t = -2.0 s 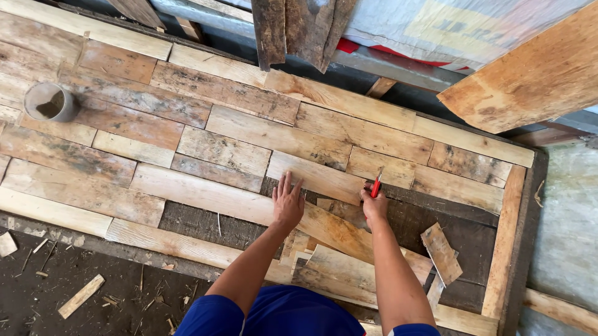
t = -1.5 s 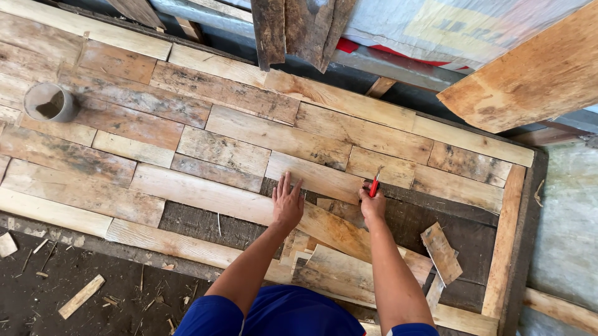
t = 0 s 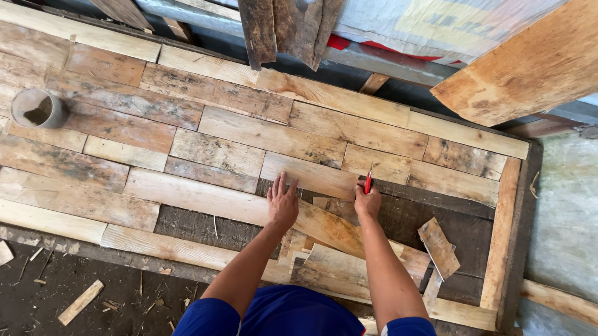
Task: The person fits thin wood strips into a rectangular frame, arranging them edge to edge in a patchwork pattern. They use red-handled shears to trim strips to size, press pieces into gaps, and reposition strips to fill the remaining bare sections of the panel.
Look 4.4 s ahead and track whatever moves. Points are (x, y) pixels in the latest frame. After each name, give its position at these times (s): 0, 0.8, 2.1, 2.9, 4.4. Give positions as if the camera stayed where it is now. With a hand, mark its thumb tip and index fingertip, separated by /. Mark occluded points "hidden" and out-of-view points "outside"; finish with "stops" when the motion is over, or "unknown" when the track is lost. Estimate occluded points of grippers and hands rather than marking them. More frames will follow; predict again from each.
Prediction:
red-handled utility knife: (368, 184) (375, 208) (402, 214) (379, 208) (363, 223)
short mottled wood piece: (337, 208) (343, 211) (363, 209) (337, 200) (330, 151)
left hand: (294, 196)/(296, 178) (297, 198)/(299, 180) (296, 200)/(298, 181) (313, 194)/(313, 193) (294, 209)/(296, 207)
right hand: (358, 185)/(360, 183) (362, 209)/(379, 213) (389, 215)/(391, 217) (364, 211)/(366, 207) (355, 230)/(362, 230)

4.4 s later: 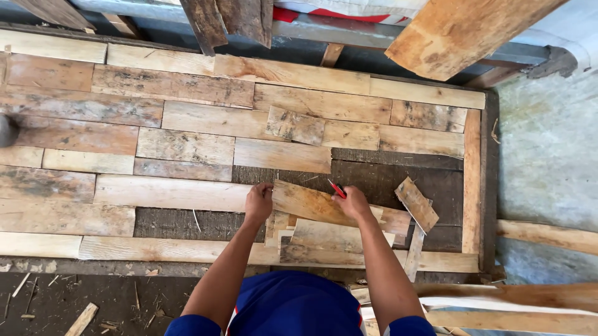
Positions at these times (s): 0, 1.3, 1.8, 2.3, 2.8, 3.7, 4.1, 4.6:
red-handled utility knife: (338, 190) (371, 185) (357, 161) (353, 151) (347, 203) (340, 209) (340, 209) (340, 182)
yellowish wood strip with amber stain: (318, 204) (306, 173) (299, 135) (293, 119) stops
wide pale wood pieces with dark-stained edge: (328, 243) (328, 243) (328, 243) (328, 243) (328, 243) (328, 243) (331, 241) (324, 216)
left hand: (269, 188)/(271, 186) (250, 173)/(250, 174) (251, 162)/(251, 158) (283, 183)/(280, 180) (301, 211)/(301, 204) (302, 238)/(296, 206) (304, 236)/(296, 207) (301, 207)/(296, 177)
right hand: (332, 198)/(339, 197) (361, 180)/(359, 184) (347, 154)/(346, 155) (343, 148)/(341, 149) (343, 217)/(350, 212) (333, 232)/(347, 212) (332, 233)/(348, 209) (331, 207)/(349, 188)

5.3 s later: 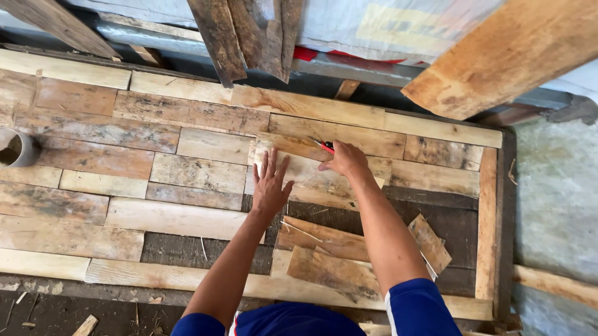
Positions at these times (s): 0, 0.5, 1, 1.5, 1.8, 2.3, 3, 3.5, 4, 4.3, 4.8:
red-handled utility knife: (326, 147) (306, 125) (318, 143) (360, 218) (364, 241) (368, 238) (377, 227) (369, 227) (358, 196) (343, 173) (335, 170)
wide pale wood pieces with dark-stained edge: (313, 179) (299, 156) (300, 158) (312, 166) stops
long orange-brown wood strip: (341, 243) (341, 243) (341, 243) (341, 243) (351, 252) (356, 248) (367, 232) (369, 231) (361, 200) (347, 178) (340, 168)
left hand: (292, 182)/(287, 154) (285, 176)/(281, 155) (286, 189)/(283, 169) (323, 260)/(324, 237) (322, 250)/(323, 229) (316, 239)/(304, 212) (301, 218)/(297, 215) (291, 217)/(297, 213) (294, 214)/(296, 210) (311, 226)/(312, 221) (321, 230)/(319, 223)
right hand: (319, 171)/(335, 151) (299, 147)/(315, 127) (312, 149)/(322, 136) (349, 225)/(360, 219) (357, 249)/(365, 245) (365, 243)/(372, 238) (365, 237)/(382, 222) (364, 251)/(377, 217) (351, 216)/(368, 183) (338, 195)/(354, 161) (326, 190)/(343, 157)

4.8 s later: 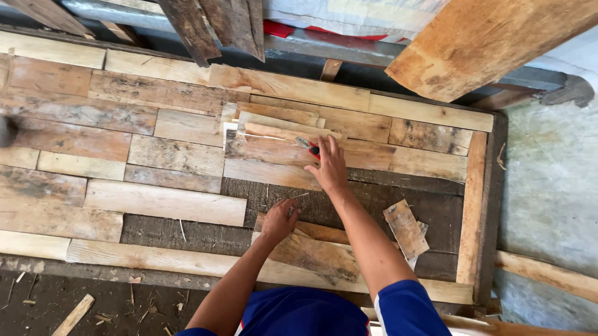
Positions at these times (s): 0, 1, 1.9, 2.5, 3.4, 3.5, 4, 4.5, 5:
red-handled utility knife: (313, 149) (341, 160) (345, 223) (350, 230) (391, 203) (395, 198) (369, 190) (365, 180) (362, 178)
long orange-brown wood strip: (320, 147) (314, 133) stops
stained brown wood strip with ragged end: (314, 256) (314, 256) (314, 256) (318, 260) (362, 214) (365, 209) (370, 198) (377, 185) (375, 183)
left hand: (298, 210)/(297, 204) (301, 199)/(299, 182) (309, 252)/(310, 238) (310, 250)/(307, 245) (313, 198)/(315, 192) (316, 196)/(322, 192) (326, 192)/(325, 187) (315, 181)/(317, 175) (316, 189)/(320, 176)
right hand: (304, 170)/(322, 136) (331, 158)/(332, 153) (342, 231)/(342, 228) (345, 238)/(346, 236) (387, 208)/(391, 206) (390, 202)/(395, 198) (363, 217)/(373, 182) (364, 202)/(370, 170) (360, 201)/(369, 170)

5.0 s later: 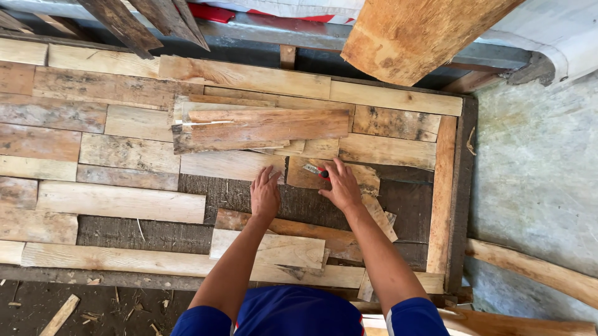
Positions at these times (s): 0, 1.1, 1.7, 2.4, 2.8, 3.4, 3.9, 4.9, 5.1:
red-handled utility knife: (320, 172) (288, 177) (291, 176) (285, 172) (285, 170) (284, 170) (284, 170) (282, 176) (282, 178)
left hand: (274, 184)/(279, 171) (262, 187)/(280, 170) (264, 185)/(278, 170) (264, 185)/(278, 168) (265, 187)/(279, 168) (267, 187)/(278, 168) (267, 187)/(278, 168) (261, 187)/(278, 169) (258, 185)/(279, 171)
right hand: (319, 195)/(327, 163) (286, 190)/(293, 170) (290, 189)/(300, 170) (283, 189)/(293, 168) (281, 191)/(291, 165) (279, 192)/(289, 164) (279, 190)/(288, 164) (273, 201)/(286, 175) (273, 204)/(285, 178)

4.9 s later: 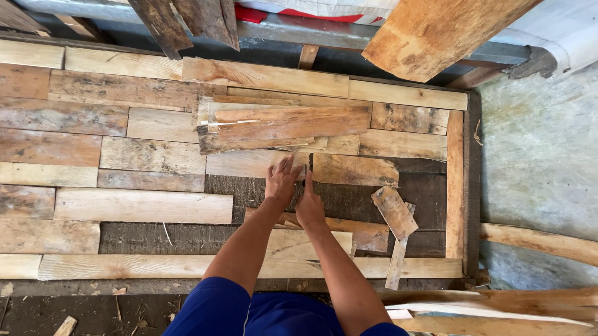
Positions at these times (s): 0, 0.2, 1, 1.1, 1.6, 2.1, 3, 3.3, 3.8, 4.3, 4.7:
red-handled utility knife: (308, 171) (309, 173) (309, 188) (309, 190) (310, 168) (308, 166) (309, 164) (308, 174) (308, 186) (310, 198) (310, 171)
left hand: (285, 183)/(301, 165) (282, 182)/(302, 168) (281, 184)/(302, 169) (281, 184)/(302, 168) (289, 183)/(301, 170) (289, 184)/(302, 170) (288, 184)/(302, 169) (284, 183)/(302, 169) (285, 183)/(302, 169) (287, 179)/(302, 174) (299, 176)/(299, 173)
right hand: (301, 196)/(312, 170) (301, 198)/(312, 172) (302, 212)/(314, 188) (301, 216)/(312, 193) (308, 185)/(317, 162) (307, 183)/(315, 159) (305, 185)/(312, 161) (305, 198)/(312, 170) (301, 210)/(312, 184) (307, 213)/(316, 191) (309, 191)/(316, 168)

